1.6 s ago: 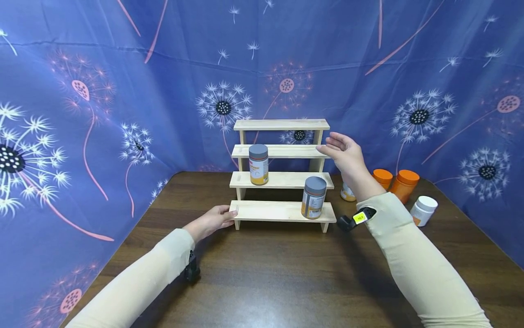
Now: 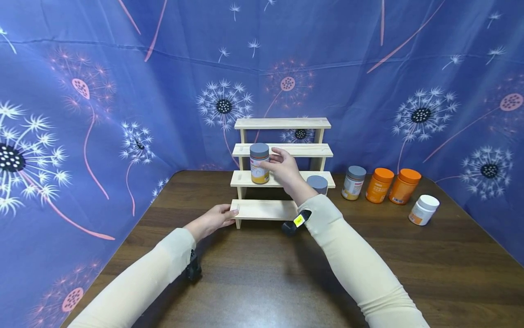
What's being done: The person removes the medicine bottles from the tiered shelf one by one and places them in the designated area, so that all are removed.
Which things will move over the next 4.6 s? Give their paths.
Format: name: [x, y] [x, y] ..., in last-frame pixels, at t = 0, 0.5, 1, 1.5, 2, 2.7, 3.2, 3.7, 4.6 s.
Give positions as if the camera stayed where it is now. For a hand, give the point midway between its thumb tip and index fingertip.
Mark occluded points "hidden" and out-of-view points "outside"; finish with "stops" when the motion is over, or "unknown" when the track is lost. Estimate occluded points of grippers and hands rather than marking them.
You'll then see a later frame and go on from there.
gray-capped bottle with white and yellow label: [260, 163] [259, 163] [260, 163] [260, 164] [259, 163] [260, 165] [262, 172] [264, 177] [270, 186]
right hand: [272, 154] [264, 159] [265, 159] [265, 159] [265, 159] [265, 161] [266, 168] [268, 174] [275, 182]

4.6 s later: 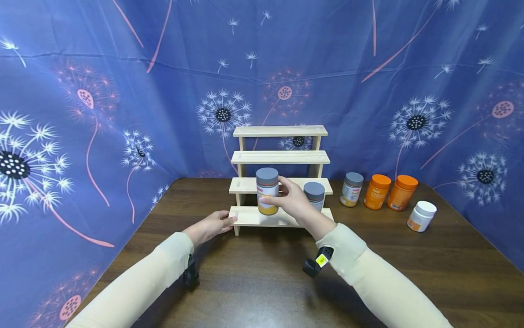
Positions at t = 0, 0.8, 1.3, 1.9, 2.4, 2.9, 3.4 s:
gray-capped bottle with white and yellow label: [268, 191] [276, 203] [282, 207] [296, 213] [308, 217] [320, 220] [340, 216]
right hand: [273, 187] [280, 200] [287, 204] [300, 209] [312, 213] [325, 217] [345, 214]

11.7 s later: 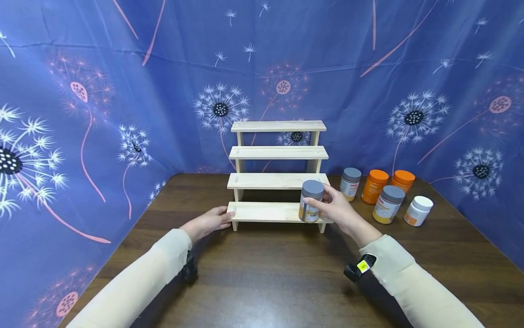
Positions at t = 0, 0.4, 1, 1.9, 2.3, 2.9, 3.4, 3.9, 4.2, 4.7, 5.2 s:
gray-capped bottle with gray and orange label: [311, 201] [313, 204] [318, 206] [335, 205] [342, 203] [353, 202] [355, 202] [358, 203] [358, 204] [358, 204] hidden
right hand: [317, 193] [319, 195] [324, 197] [344, 191] [350, 189] [361, 190] [365, 191] [369, 192] stops

